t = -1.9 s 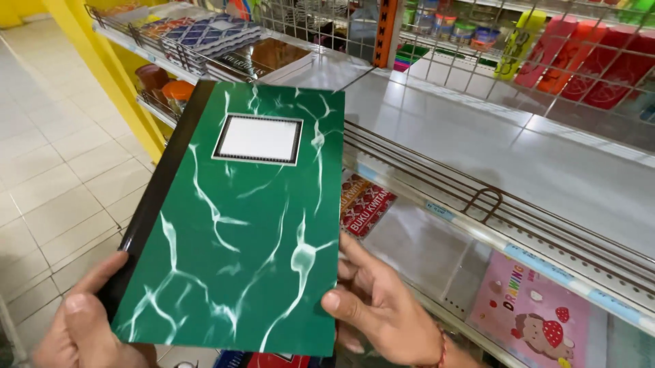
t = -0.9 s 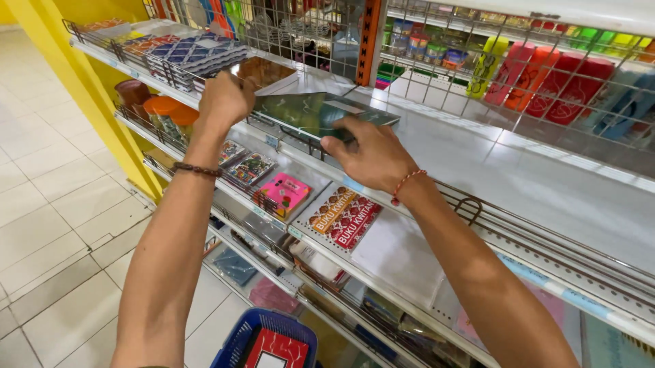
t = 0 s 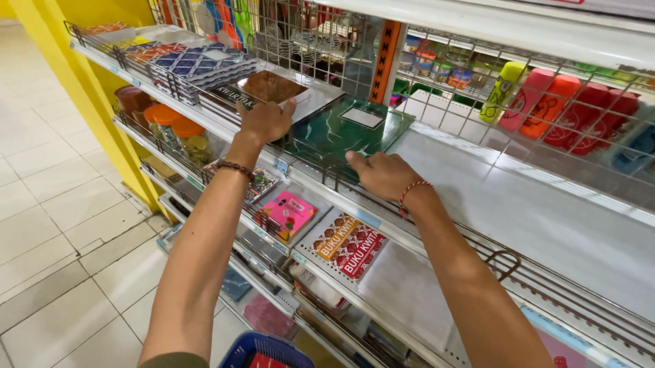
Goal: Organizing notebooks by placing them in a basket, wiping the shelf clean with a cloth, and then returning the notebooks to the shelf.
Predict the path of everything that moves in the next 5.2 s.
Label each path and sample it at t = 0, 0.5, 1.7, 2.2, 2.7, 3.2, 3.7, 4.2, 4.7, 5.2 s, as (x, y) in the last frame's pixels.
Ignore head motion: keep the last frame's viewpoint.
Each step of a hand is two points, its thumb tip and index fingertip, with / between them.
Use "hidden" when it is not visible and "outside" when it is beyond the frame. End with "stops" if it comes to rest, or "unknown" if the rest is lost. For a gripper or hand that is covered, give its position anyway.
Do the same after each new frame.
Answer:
green marbled notebook: (346, 133) (346, 138) (354, 141) (356, 142) (357, 140) (368, 169) stops
red marbled notebook: (268, 363) (268, 363) (268, 363) (268, 363) (268, 363) (268, 363) (268, 363) (268, 363) outside outside
left hand: (292, 100)/(276, 117) (296, 112)/(273, 133) (297, 119)/(277, 138) (298, 117)/(278, 145) (301, 116)/(284, 140) (266, 156)/(270, 136) (234, 356)/(234, 345) outside outside outside
right hand: (350, 157)/(357, 173) (336, 161)/(366, 199) (334, 164)/(372, 195) (334, 161)/(369, 198) (338, 159)/(370, 196) (345, 156)/(357, 163) (313, 315)/(299, 307) outside outside outside

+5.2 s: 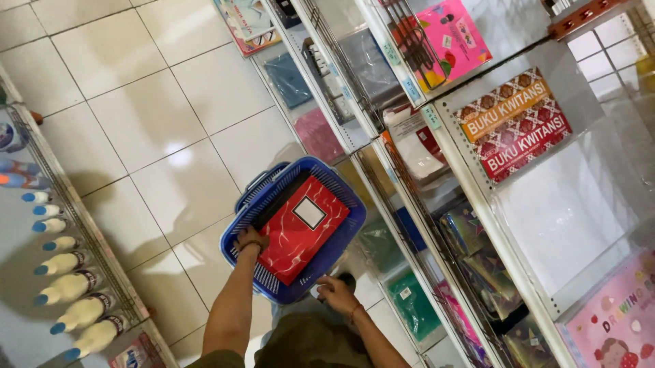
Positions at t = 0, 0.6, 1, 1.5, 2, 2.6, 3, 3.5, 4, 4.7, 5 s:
red marbled notebook: (301, 228) (315, 239) (342, 303) outside hidden hidden hidden hidden hidden outside outside
left hand: (268, 235)/(250, 224) (273, 232)/(259, 230) (270, 244)/(260, 246) (248, 281)/(248, 291) (270, 342)/(257, 297) unknown
right hand: (319, 288)/(316, 282) (324, 283)/(320, 276) (328, 286)/(324, 279) (328, 306)/(323, 283) (414, 349)/(420, 291) unknown

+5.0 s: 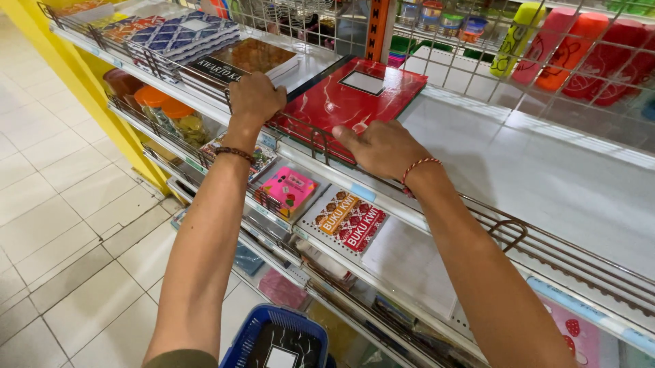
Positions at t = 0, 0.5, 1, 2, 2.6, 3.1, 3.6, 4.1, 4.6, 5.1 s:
red marbled notebook: (348, 102) (351, 106) (350, 108) (355, 154) stops
black marbled notebook: (283, 351) (283, 351) (283, 351) (283, 351) (283, 351) (283, 351) (283, 351) (283, 351) (230, 354) (229, 347)
left hand: (285, 89)/(265, 95) (282, 87)/(263, 94) (281, 86)/(263, 93) (254, 120)/(252, 105) outside unknown
right hand: (336, 130)/(375, 163) (339, 133)/(380, 168) (339, 132)/(387, 165) (336, 134)/(354, 129) outside/(313, 362) outside outside outside outside outside

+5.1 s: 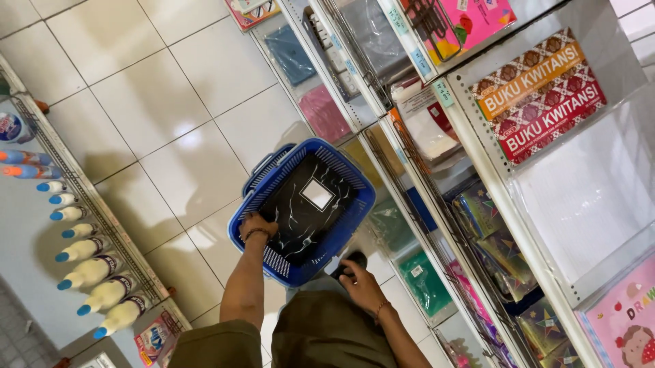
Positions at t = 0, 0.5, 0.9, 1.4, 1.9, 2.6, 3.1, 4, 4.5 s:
black marbled notebook: (305, 208) (304, 212) (304, 226) (307, 221) (314, 217) outside hidden hidden hidden
left hand: (276, 224)/(253, 212) (283, 227)/(270, 227) (264, 228)/(254, 239) (248, 253)/(251, 271) (261, 266)/(262, 263) (369, 322)/(382, 248) unknown
right hand: (341, 277)/(342, 261) (341, 278)/(340, 263) (344, 279)/(342, 265) (331, 281)/(336, 258) (356, 281)/(351, 254) outside unknown

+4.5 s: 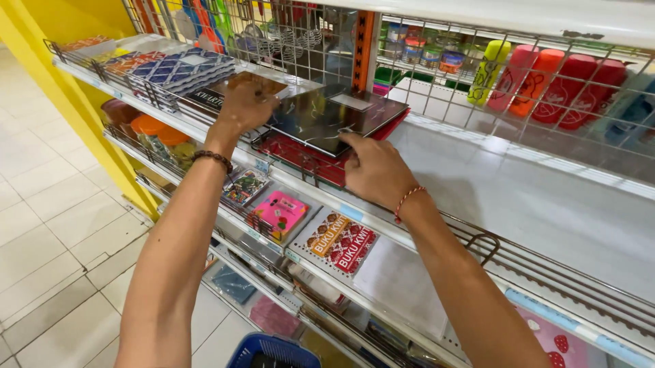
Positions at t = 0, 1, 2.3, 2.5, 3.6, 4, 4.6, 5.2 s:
black marbled notebook: (333, 117) (339, 123) (339, 127) (339, 125) (352, 148) stops
left hand: (276, 98)/(267, 94) (281, 114)/(265, 124) (271, 112)/(260, 124) (269, 112)/(259, 124) (252, 123)/(240, 102) (245, 319)/(238, 303) outside outside
right hand: (353, 161)/(342, 136) (330, 158)/(367, 191) (336, 156)/(347, 185) (335, 153)/(350, 186) (340, 150)/(350, 162) (322, 290)/(315, 284) outside outside

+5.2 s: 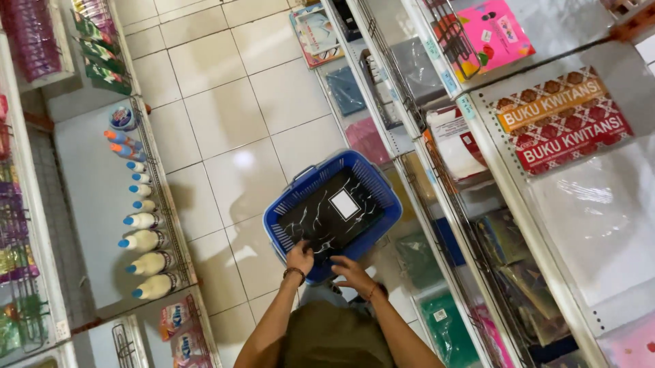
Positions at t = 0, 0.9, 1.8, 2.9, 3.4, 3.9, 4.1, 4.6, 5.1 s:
black marbled notebook: (327, 217) (333, 219) (344, 217) (338, 212) (364, 162) outside outside outside outside
left hand: (308, 247)/(307, 238) (304, 228)/(290, 216) (316, 222)/(307, 227) (299, 232)/(292, 245) (297, 219)/(296, 218) (460, 195)/(467, 117) (636, 134)/(647, 59) unknown
right hand: (332, 269)/(331, 258) (335, 275)/(334, 264) (337, 273)/(335, 264) (346, 275)/(356, 249) (404, 282)/(435, 239) outside outside unknown

